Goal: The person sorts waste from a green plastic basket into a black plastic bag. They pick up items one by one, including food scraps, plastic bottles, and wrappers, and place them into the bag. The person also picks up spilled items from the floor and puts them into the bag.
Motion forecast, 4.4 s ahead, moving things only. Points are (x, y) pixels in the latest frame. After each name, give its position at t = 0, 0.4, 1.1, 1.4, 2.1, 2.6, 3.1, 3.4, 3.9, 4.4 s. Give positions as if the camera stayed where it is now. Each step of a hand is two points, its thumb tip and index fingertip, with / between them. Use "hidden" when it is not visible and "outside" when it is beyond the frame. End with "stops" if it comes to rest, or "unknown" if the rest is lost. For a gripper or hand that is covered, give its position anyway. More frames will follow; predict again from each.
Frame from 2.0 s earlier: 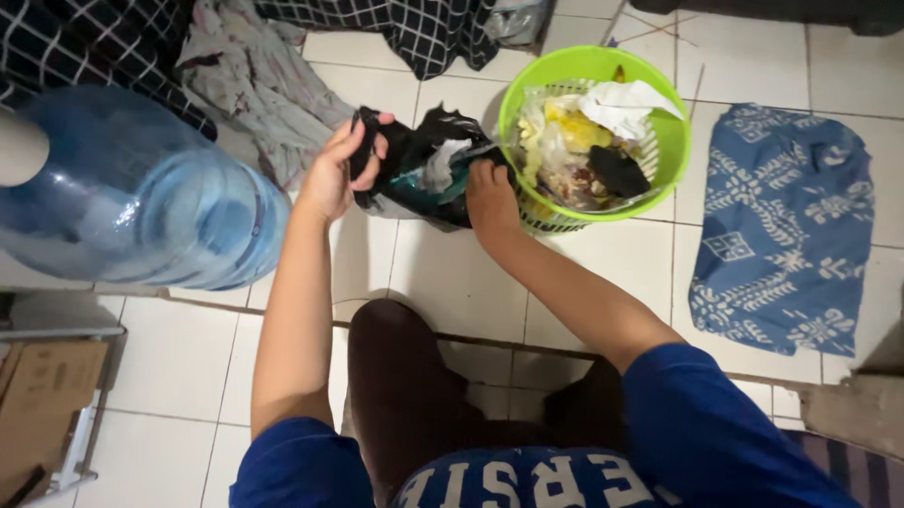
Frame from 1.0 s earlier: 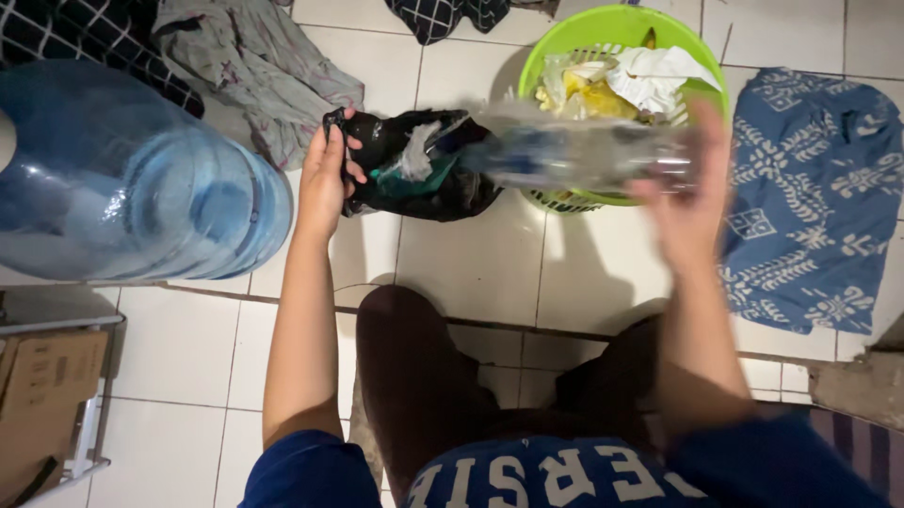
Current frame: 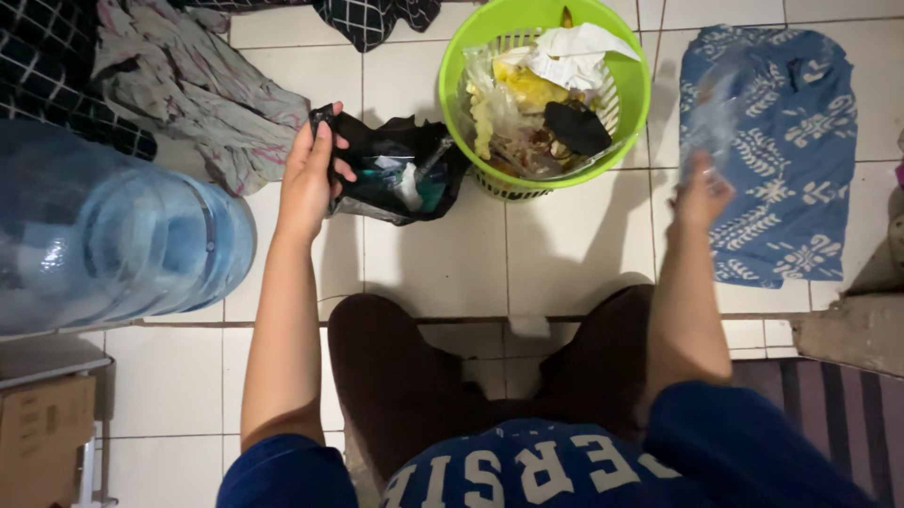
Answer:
black plastic bag: (395, 169) (394, 176) (385, 192) (361, 190) (380, 195) (399, 171) (378, 171) (379, 159) stops
clear plastic water bottle: (710, 120) (617, 198) (606, 186) stops
clear plastic water bottle: hidden hidden (410, 198) (383, 174) (434, 207) (778, 148) (659, 141) stops
small white paper scrap: (528, 326) (528, 326) (528, 326) (528, 326) (528, 326) (528, 326) (528, 326) (528, 326) (512, 353) (429, 341)
left hand: (323, 127)/(339, 109) (324, 146)/(338, 126) (339, 174)/(354, 158) (313, 159)/(326, 140) (408, 179)/(393, 170) (359, 151)/(358, 138) (316, 151)/(313, 136) (308, 143)/(311, 127) (331, 138)/(315, 125) (328, 131)/(318, 119)
right hand: (697, 153)/(714, 175) (609, 206)/(621, 218) (432, 194)/(436, 189) (395, 186)/(405, 156) (450, 229)/(445, 193) (797, 167)/(820, 162) (599, 257)/(620, 242) (538, 384)/(520, 344) (519, 380)/(512, 359) (472, 338)/(472, 340)

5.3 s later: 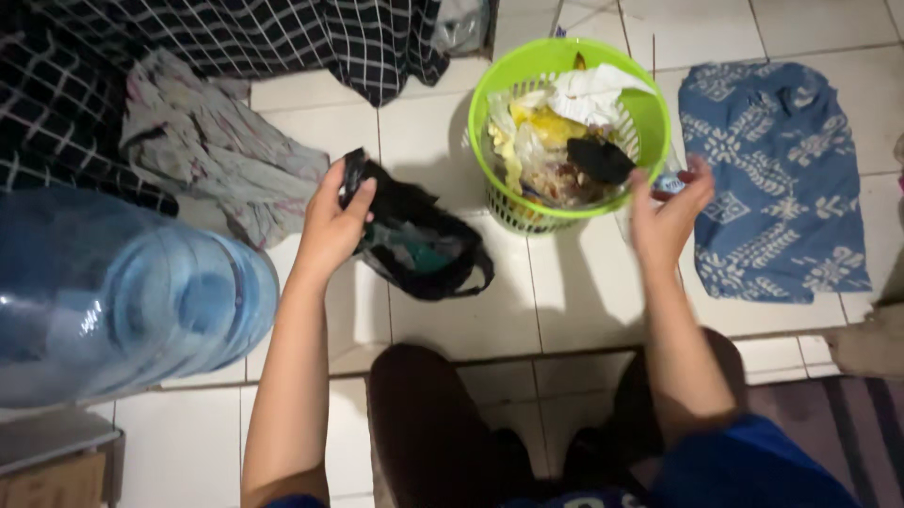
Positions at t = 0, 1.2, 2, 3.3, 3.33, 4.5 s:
black plastic bag: (420, 240) (530, 269) (520, 252) (520, 259) (520, 260) (488, 218)
green plastic basket: (569, 131) (565, 97) (565, 97) (560, 97) stops
wad of white paper, black scrap and plastic wrap: (586, 127) (586, 127) (571, 92) (546, 106) (550, 106) (617, 80)
left hand: (371, 182)/(363, 158) (485, 221)/(475, 198) (500, 166)/(464, 143) (515, 165)/(483, 152) (515, 164)/(483, 151) (455, 131)/(459, 113)
right hand: (632, 175)/(683, 161) (613, 166)/(616, 164) (533, 175)/(521, 79) (558, 142)/(535, 102) (554, 146)/(543, 110) (627, 110)/(597, 87)

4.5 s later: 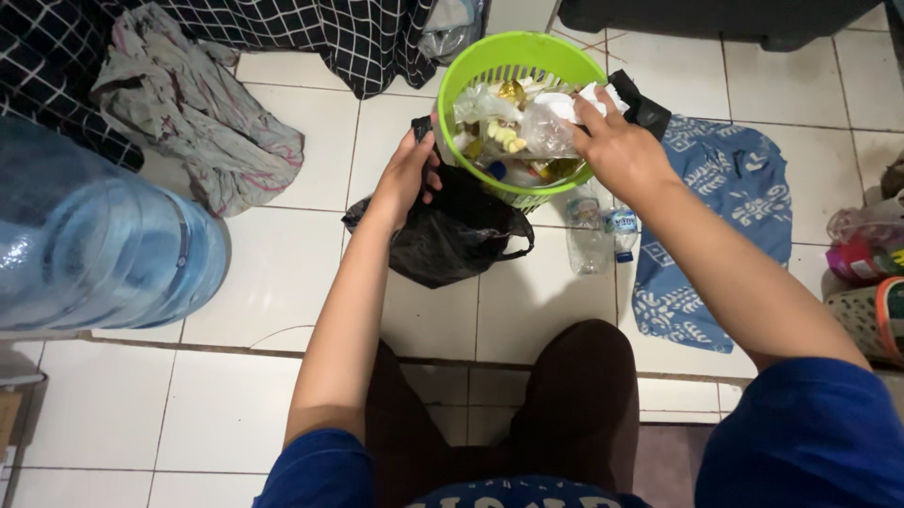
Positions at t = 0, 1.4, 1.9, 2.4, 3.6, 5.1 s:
black plastic bag: (449, 229) (434, 223) (415, 222) (453, 238) (441, 233) (451, 235)
blue bottle cap: (496, 171) (496, 171) (496, 171) (496, 171) (496, 171) (483, 184)
small white square container: hidden (497, 123) (497, 123) (497, 123) (492, 121) (489, 99)
left hand: (428, 137)/(436, 120) (412, 184)/(425, 195) (381, 168)/(397, 159) (420, 180)/(429, 160) (393, 189)/(397, 169) (406, 186)/(410, 166)
right hand: (595, 146)/(571, 119) (405, 264)/(403, 253) (429, 247)/(425, 243) (502, 170)/(494, 164) (501, 160)/(480, 125) (486, 189)/(473, 182)

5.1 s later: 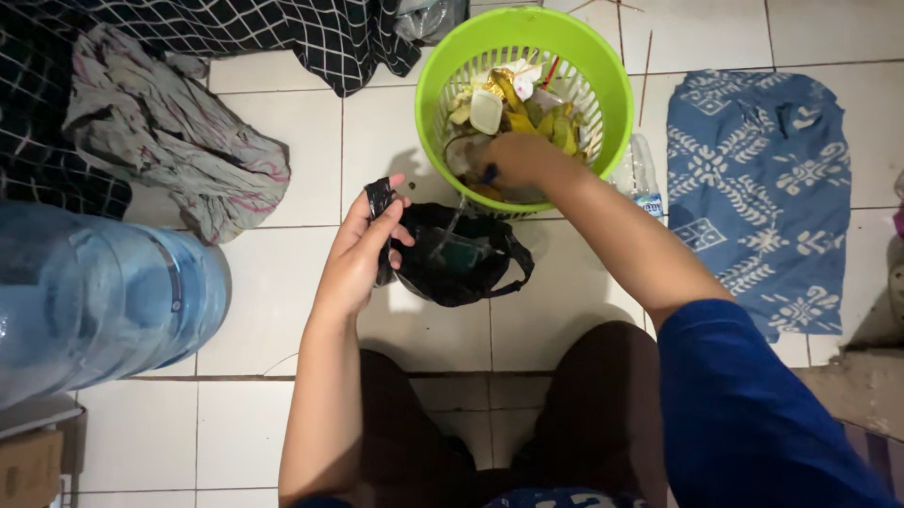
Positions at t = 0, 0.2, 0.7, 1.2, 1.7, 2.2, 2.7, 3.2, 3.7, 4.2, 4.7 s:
black plastic bag: (452, 254) (452, 250) (447, 254) (453, 256) (448, 256) (445, 252) (442, 253) (454, 251) (472, 261) (454, 253) (446, 261)
blue bottle cap: (489, 172) (518, 127) (606, 218) (562, 221) stops
clear plastic cup: (469, 155) (469, 155) (469, 155) (469, 155) (481, 142) (488, 134) (486, 120) (529, 51) (569, 80) (626, 172) (532, 227)
left hand: (395, 207)/(400, 178) (391, 212)/(395, 182) (395, 220)/(399, 187) (404, 198)/(408, 167) (395, 215)/(399, 184) (387, 219)/(392, 187) (391, 221)/(396, 189) (400, 216)/(405, 185) (442, 197)/(443, 172) (380, 207)/(389, 187) (371, 224)/(379, 198)
right hand: (492, 179)/(477, 171) (530, 146)/(525, 131) (610, 235)/(611, 223) (571, 138)/(567, 123) (482, 150)/(487, 145) (495, 139)/(501, 122) (495, 122)/(494, 102) (532, 66)/outside (580, 111)/(544, 98) (635, 187)/(656, 187) (632, 109)/(641, 91)

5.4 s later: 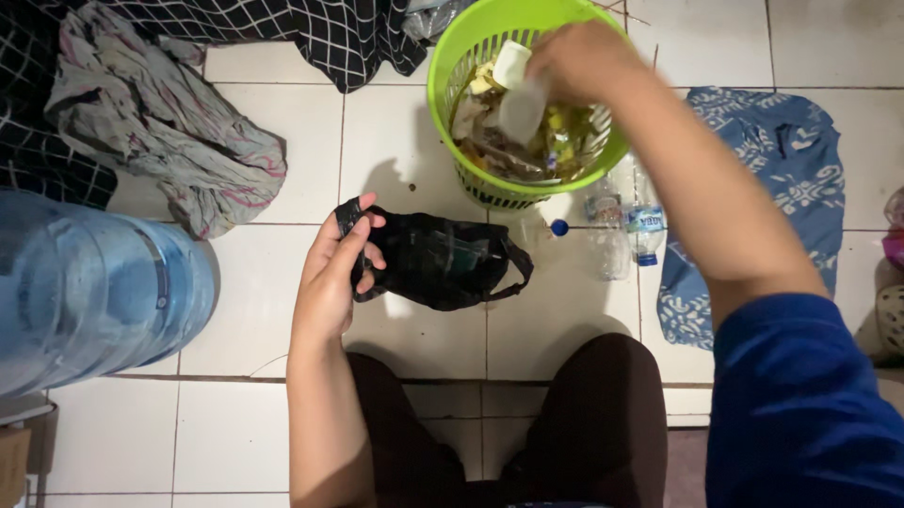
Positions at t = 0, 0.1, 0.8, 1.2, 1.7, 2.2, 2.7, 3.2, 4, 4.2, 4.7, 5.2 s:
black plastic bag: (441, 260) (437, 257) (448, 258) (444, 256) (446, 265) (438, 252) (425, 256) (410, 244) (420, 234) (411, 238) (406, 255) (420, 248)
green plastic basket: (533, 99) (533, 99) (533, 99) (533, 99) (533, 99) (533, 99) (533, 99) (533, 99) (546, 88) (550, 86) (498, 119) (495, 102)
printed plastic cup with red straw: (523, 111) (539, 77) (578, 25) (725, 90) (580, 246) stops
small white square container: (511, 63) (511, 63) (511, 63) (511, 63) (511, 63) (616, 103) (691, 131) (597, 249) stops
left hand: (362, 222)/(371, 198) (361, 221)/(370, 197) (373, 222)/(380, 200) (369, 221)/(376, 196) (370, 237)/(377, 211) (367, 240)/(374, 211) (359, 240)/(352, 213) (336, 182)/(341, 169) (313, 198)/(322, 188) (302, 207)/(308, 227) (309, 254)/(322, 244) (343, 231)/(320, 196)
right hand: (549, 92)/(535, 82) (574, 79)/(557, 50) outside/(643, 0) (785, 68)/(751, 67) (680, 80)/(687, 71) (512, 99)/(503, 90) (720, 131)/(719, 129) (492, 240)/(506, 223) (586, 145)/(572, 151) (581, 127)/(556, 133) (571, 181)/(567, 182) (573, 135)/(562, 142)

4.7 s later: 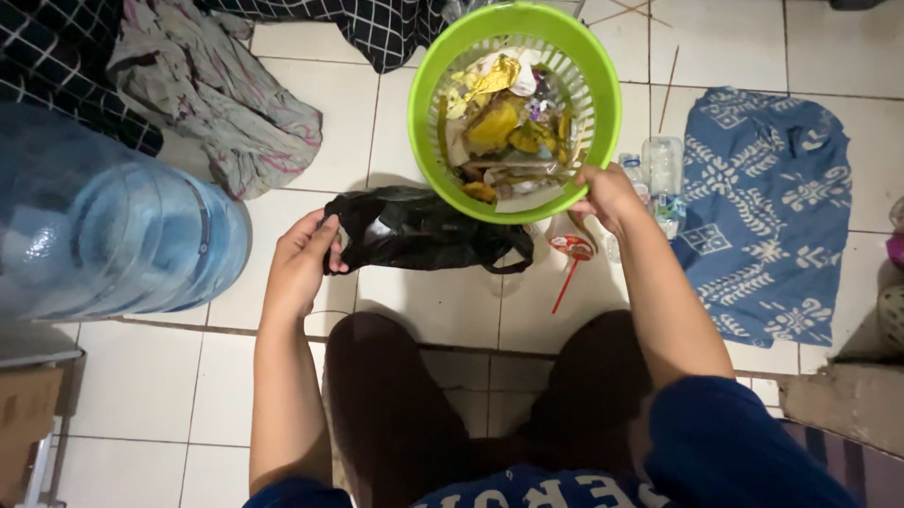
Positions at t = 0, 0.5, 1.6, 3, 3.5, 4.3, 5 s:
black plastic bag: (421, 230) (434, 225) (448, 223) (472, 223) (482, 234) stops
green plastic basket: (514, 113) (513, 95) (505, 88) (498, 111) (531, 111) (521, 99) (500, 106)
left hand: (333, 222)/(345, 214) (365, 202)/(346, 171) (365, 131)/(371, 122) (398, 123)/(400, 144) (402, 208)/(406, 212) (408, 159)/(423, 170) (422, 150)/(419, 159)
right hand: (580, 177)/(577, 178) (584, 132)/(574, 140) (544, 244)/(543, 234) (590, 112)/(596, 115) (612, 140)/(619, 146) (613, 133)/(625, 137) (600, 139)/(602, 149)

